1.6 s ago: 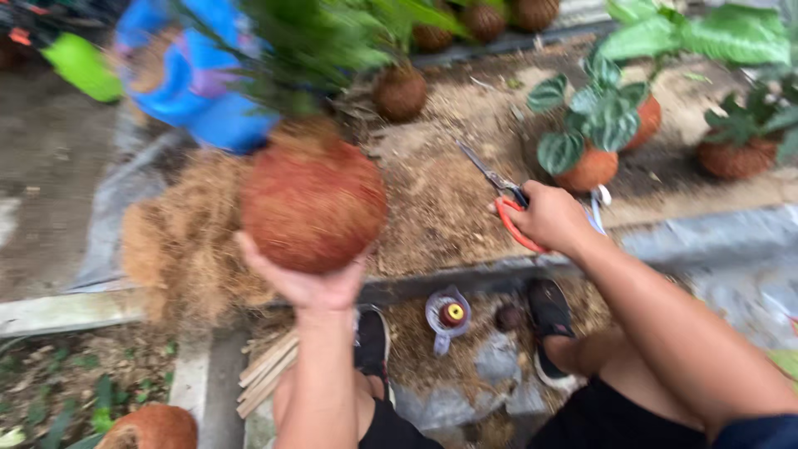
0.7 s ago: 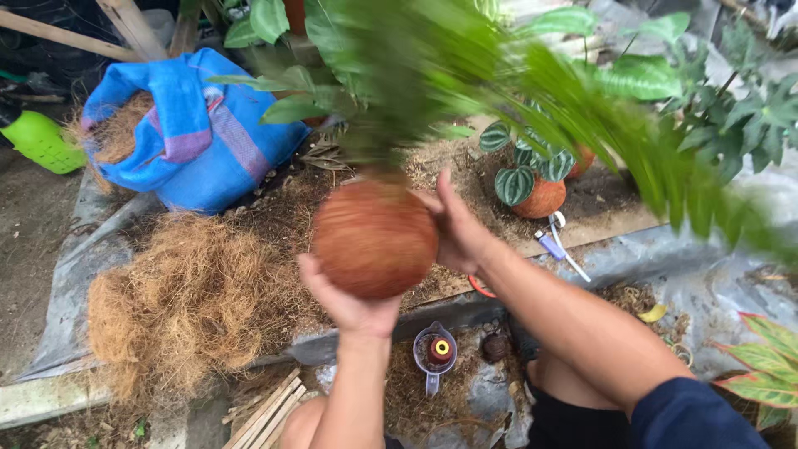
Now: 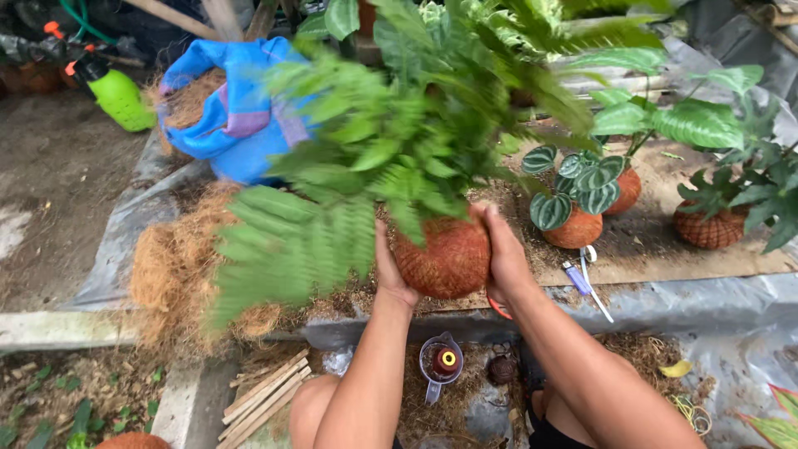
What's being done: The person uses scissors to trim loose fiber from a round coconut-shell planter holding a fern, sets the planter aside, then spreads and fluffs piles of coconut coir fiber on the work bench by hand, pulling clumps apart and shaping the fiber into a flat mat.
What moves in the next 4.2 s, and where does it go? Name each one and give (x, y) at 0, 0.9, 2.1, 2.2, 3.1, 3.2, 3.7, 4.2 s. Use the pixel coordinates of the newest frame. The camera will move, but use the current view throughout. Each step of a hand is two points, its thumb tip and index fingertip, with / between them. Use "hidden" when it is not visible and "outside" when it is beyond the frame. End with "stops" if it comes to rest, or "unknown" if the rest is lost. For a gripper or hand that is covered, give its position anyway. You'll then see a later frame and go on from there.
fern in round coir planter: (443, 253) (461, 275) (448, 312) (447, 313) (443, 295) (447, 294) (450, 289) (447, 265)
left hand: (376, 219)/(427, 215) (409, 237)/(405, 236) (438, 280)/(422, 254) (437, 280)/(421, 254) (426, 266)/(414, 254) (433, 264)/(418, 252) (432, 266)/(411, 225) (383, 251)/(404, 236)
right hand: (495, 210)/(468, 208) (504, 240)/(485, 231) (458, 276)/(451, 255) (458, 278)/(453, 253) (485, 255)/(456, 258) (487, 255)/(458, 257) (491, 246)/(452, 252) (500, 241)/(478, 225)

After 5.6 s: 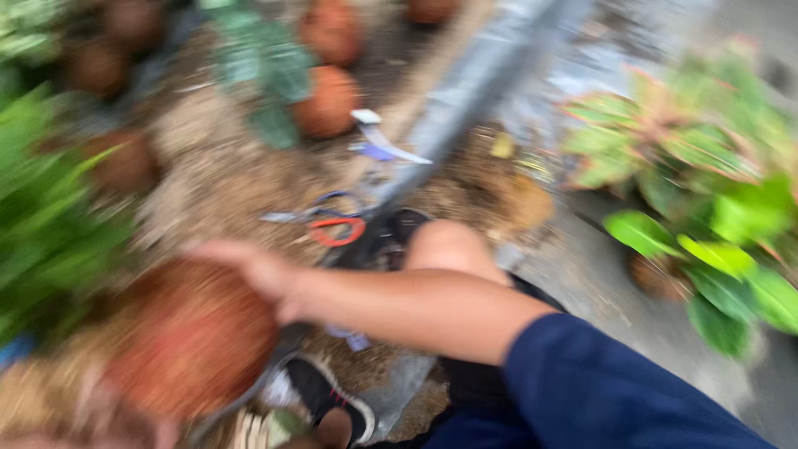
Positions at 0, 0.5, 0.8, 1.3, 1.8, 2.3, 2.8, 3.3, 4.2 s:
fern in round coir planter: (190, 337) (224, 290) (209, 285) (178, 273) (170, 280) (197, 273) (199, 277) (162, 284) (257, 188)
left hand: (18, 415)/(17, 392) (128, 314)/(173, 282) (105, 333)/(168, 276) (101, 336)/(130, 265) (71, 348)/(109, 270) (89, 326)/(152, 250) (94, 329)/(150, 254) (56, 317)/(92, 245) (100, 297)/(150, 254)
right hand: (190, 246)/(164, 269) (179, 211)/(151, 256) (192, 201)/(159, 234) (174, 173)/(143, 195) (167, 187)/(136, 205) (177, 180)/(159, 216) (174, 168)/(153, 207) (117, 281)/(92, 225) (243, 148)/(278, 110)

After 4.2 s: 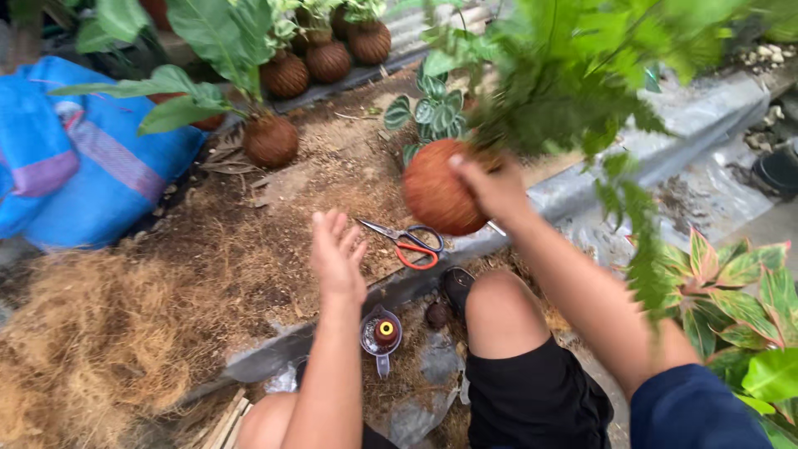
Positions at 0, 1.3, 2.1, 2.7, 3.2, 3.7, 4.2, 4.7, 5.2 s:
fern in round coir planter: (446, 187) (492, 146) (489, 166) (489, 166) (489, 166) (489, 166) (489, 166) hidden hidden
scissors with orange and blue handles: (404, 241) (404, 241) (404, 241) (394, 238) (397, 242) (428, 225) stops
pile of loose coir fiber: (94, 343) (94, 343) (94, 343) (94, 343) (94, 343) (94, 343) (94, 343) (94, 343) (72, 318)
left hand: (314, 210)/(332, 204) (327, 210)/(326, 204) (255, 338)/(260, 303) (273, 416)/(257, 382) (334, 330)/(315, 284) (358, 346)/(343, 294) (321, 247)/(283, 228) (189, 246)/(163, 239) outside
right hand: (455, 158)/(473, 148) (480, 142)/(517, 123) (524, 155)/(519, 156) (403, 257)/(404, 238) (405, 262)/(417, 233) (426, 238)/(441, 223) (312, 232)/(310, 212) (354, 258)/(346, 230) (384, 267)/(379, 242)

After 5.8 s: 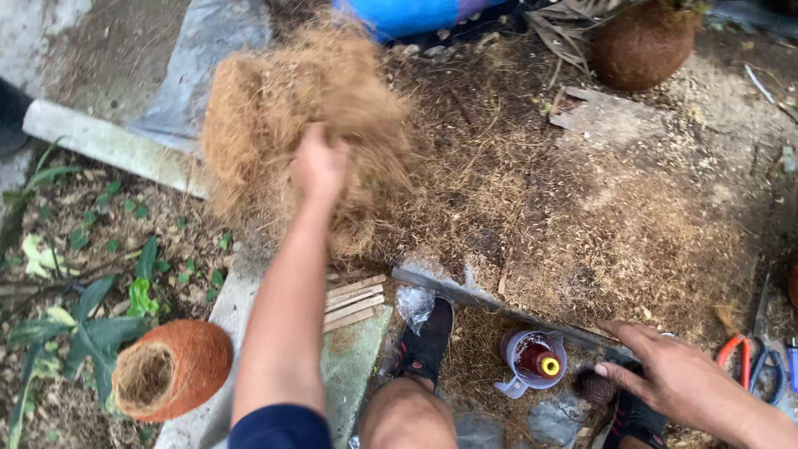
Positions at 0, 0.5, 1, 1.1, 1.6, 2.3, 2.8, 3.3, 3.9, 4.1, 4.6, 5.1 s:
pile of loose coir fiber: (305, 131) (228, 130) (315, 129) (318, 135) (340, 150) (326, 147) (320, 138) (341, 128) (289, 70) (287, 74) (356, 138) (336, 142)
left hand: (348, 141)/(322, 111) (164, 145)/(192, 115) (363, 180)/(342, 126) (372, 186)/(332, 127) (423, 243)/(389, 185) (343, 203)/(314, 180) (347, 152)/(336, 125) (352, 79)/(321, 44) outside (214, 3)/outside (389, 180)/(337, 116) (275, 138)/(237, 113)
right hand: (604, 370)/(605, 320) (534, 352)/(531, 316) (408, 123)/(402, 122) (411, 133)/(415, 132) (461, 173)/(454, 179) (429, 128)/(436, 146) (445, 171)/(469, 134) (468, 268)/(462, 237) (478, 242)/(474, 211) (470, 211)/(469, 179) (465, 161)/(467, 173) (437, 138)/(504, 94)

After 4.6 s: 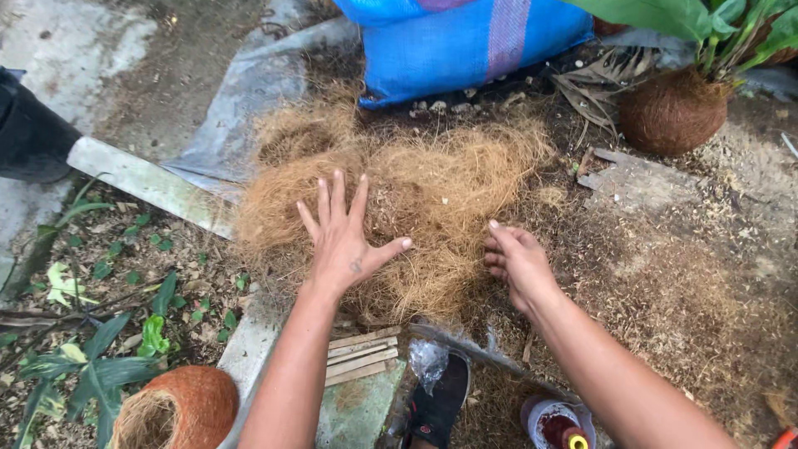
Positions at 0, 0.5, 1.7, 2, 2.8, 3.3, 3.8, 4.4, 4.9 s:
pile of loose coir fiber: (380, 206) (360, 214) (293, 206) stops
golden coir fiber clump: hidden (436, 209) (436, 172) (500, 220) (461, 223) (465, 224) (430, 199) (589, 304) (661, 325)
oblong coir fiber clump: hidden hidden hidden hidden hidden (372, 244) (234, 235) (396, 234) (396, 234)
left hand: (411, 241)/(362, 174) (298, 194)/(263, 169) (423, 272)/(383, 197) (461, 296)/(490, 260) (419, 255)/(412, 221) (309, 250)/(331, 217) (167, 295)/(197, 227) (530, 242)/(523, 244) (622, 301)/(601, 249)
right hand: (490, 223)/(491, 233) (463, 201)/(534, 161) (491, 152)/(484, 114) (568, 197)/(553, 202) (480, 226)/(479, 233) (478, 243)/(482, 230) (434, 184)/(424, 187) (639, 283)/(620, 266) (734, 321)/(706, 302)

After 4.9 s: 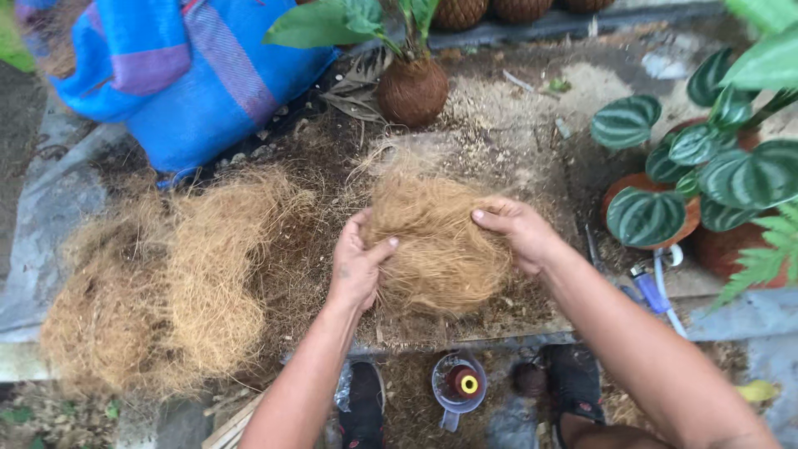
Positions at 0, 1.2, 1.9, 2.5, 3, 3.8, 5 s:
golden coir fiber clump: (436, 243) (446, 264) (437, 252) (416, 221) (428, 221) (428, 239) (396, 238)
left hand: (395, 240)/(374, 208) (422, 242)/(421, 225) (423, 263)/(406, 224) (389, 239)/(385, 217) (398, 252)/(385, 228) (418, 263)/(406, 240) (369, 238)/(380, 227)
right hand: (474, 215)/(462, 210) (452, 224)/(443, 213) (463, 222)/(451, 220) (520, 178)/(489, 190) (464, 215)/(459, 211) (433, 257)/(433, 254) (457, 247)/(444, 229)

